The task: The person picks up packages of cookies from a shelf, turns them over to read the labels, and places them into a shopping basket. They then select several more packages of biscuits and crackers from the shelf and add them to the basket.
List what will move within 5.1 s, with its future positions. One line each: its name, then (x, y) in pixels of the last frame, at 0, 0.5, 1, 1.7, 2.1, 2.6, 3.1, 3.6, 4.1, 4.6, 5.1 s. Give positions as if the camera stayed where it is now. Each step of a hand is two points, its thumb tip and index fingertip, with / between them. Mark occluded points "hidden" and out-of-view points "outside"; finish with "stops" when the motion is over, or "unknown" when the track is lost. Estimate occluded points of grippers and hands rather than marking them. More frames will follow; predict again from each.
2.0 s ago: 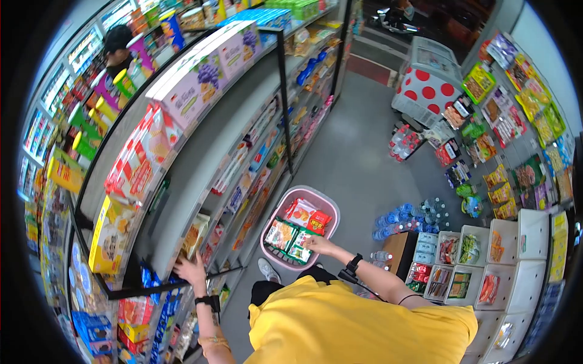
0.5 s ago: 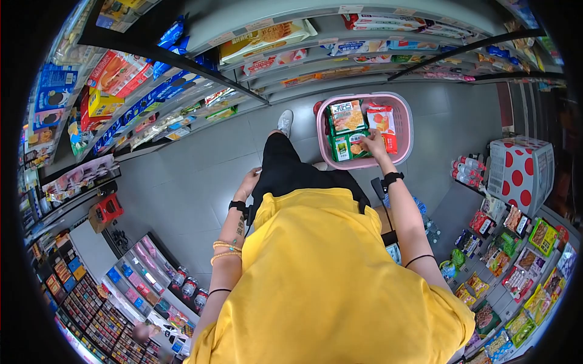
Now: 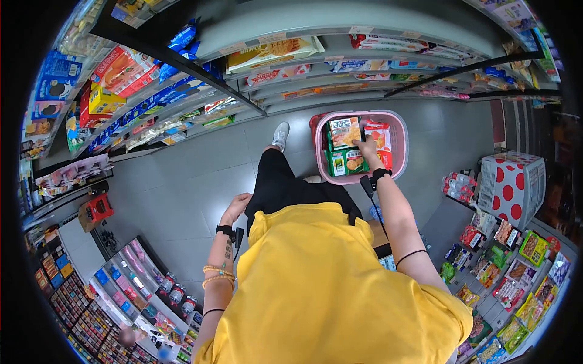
green and white cookie packs: (343, 132) (343, 132) (342, 132) (345, 135) (358, 147) (341, 160) (331, 159) (338, 160) (319, 40) outside outside
left hand: (253, 198)/(255, 200) (242, 215)/(245, 215) (233, 226)/(234, 226) (228, 200)/(228, 198) (247, 157)/(245, 149) (298, 174)/(297, 144) (325, 169)/(306, 139) (326, 165)/(310, 135) (292, 54)/(279, 39) outside outside
right hand: (353, 140)/(366, 135) (345, 138)/(359, 135) (342, 133)/(353, 133) (345, 137)/(365, 126) (368, 151)/(363, 139) (354, 163)/(345, 143) (339, 162)/(333, 141) (348, 163)/(344, 140) (384, 154)/(376, 144) (397, 176)/(393, 168) (393, 176)/(390, 170)

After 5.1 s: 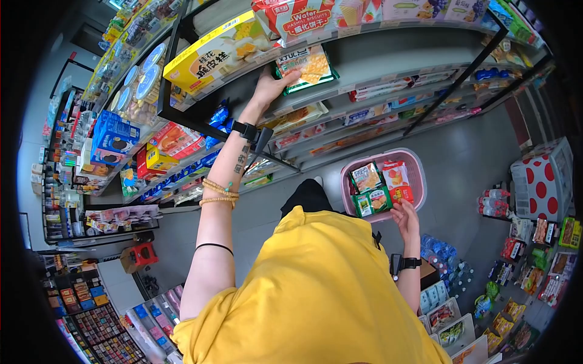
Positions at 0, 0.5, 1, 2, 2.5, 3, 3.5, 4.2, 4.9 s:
green and white cookie packs: (305, 68) (306, 65) (306, 71) (304, 75) (306, 76) (306, 71) (305, 81) stops
left hand: (297, 74)/(282, 61) (299, 75)/(280, 68) (302, 80)/(271, 66) (303, 89)/(296, 72) (305, 88)/(287, 69) (305, 89)/(283, 69) (288, 183)/(279, 173) (280, 246)/(277, 243) (265, 241)/(263, 242)
right hand: (405, 204)/(403, 200) (410, 211)/(407, 207) (411, 217)/(408, 213) (407, 215)/(404, 211) (403, 212)/(400, 208) (404, 204)/(400, 198) (479, 286)/(462, 286) (452, 308)/(429, 301) (362, 246)/(364, 245)

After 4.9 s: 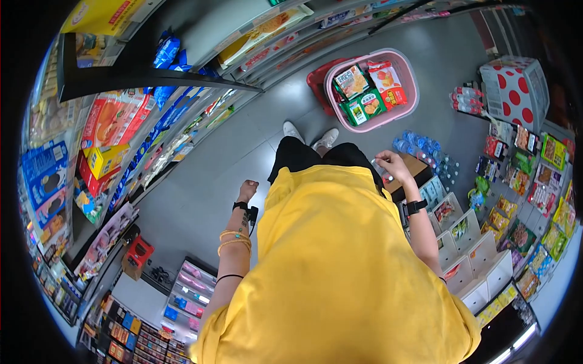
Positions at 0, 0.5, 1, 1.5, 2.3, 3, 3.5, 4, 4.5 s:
green and white cookie packs: (351, 82) (351, 82) (351, 82) (350, 82) (347, 84) (349, 84) (356, 91) (322, 103) (211, 15)
left hand: (258, 182)/(255, 183) (259, 131)/(258, 131) (278, 169)/(274, 167) (312, 194)/(299, 194) (302, 203)/(297, 205) (296, 192)/(292, 193) (279, 138)/(279, 134) (321, 131)/(310, 108) (217, 31)/(196, 24)
right hand: (378, 161)/(377, 158) (381, 163)/(381, 160) (396, 142)/(394, 139) (368, 93)/(365, 76) (353, 85)/(361, 73) (350, 81)/(359, 74) (371, 88)/(365, 82) (368, 104)/(356, 90) (389, 97)/(378, 92)

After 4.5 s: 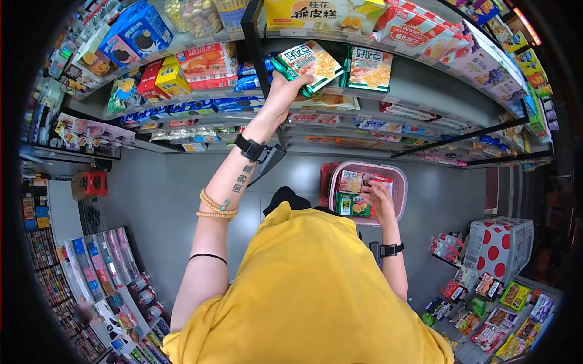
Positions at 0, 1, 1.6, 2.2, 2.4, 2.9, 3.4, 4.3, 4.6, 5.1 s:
left hand: (311, 76)/(303, 64) (318, 28)/(314, 21) (323, 26)/(320, 18) (328, 26)/(326, 18) (330, 27)/(328, 18) (330, 59)/(328, 50) (248, 199)/(245, 200) (267, 200)/(263, 200) (256, 224)/(253, 224) (264, 267)/(262, 269)
right hand: (376, 187)/(370, 182) (391, 200)/(387, 194) (396, 212)/(392, 206) (393, 214)/(390, 209) (393, 213)/(389, 208) (388, 211)/(385, 208) (368, 228)/(368, 227) (362, 217)/(363, 213) (357, 185)/(362, 181) (349, 183)/(350, 181)

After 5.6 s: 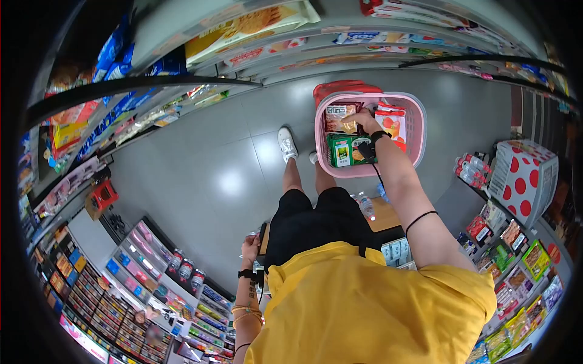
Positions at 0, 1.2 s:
dark red cookie pack: (341, 117) (291, 191)
left hand: (257, 238)/(256, 238) (284, 194)/(281, 179)
right hand: (343, 122)/(349, 116) (319, 164)/(312, 155)

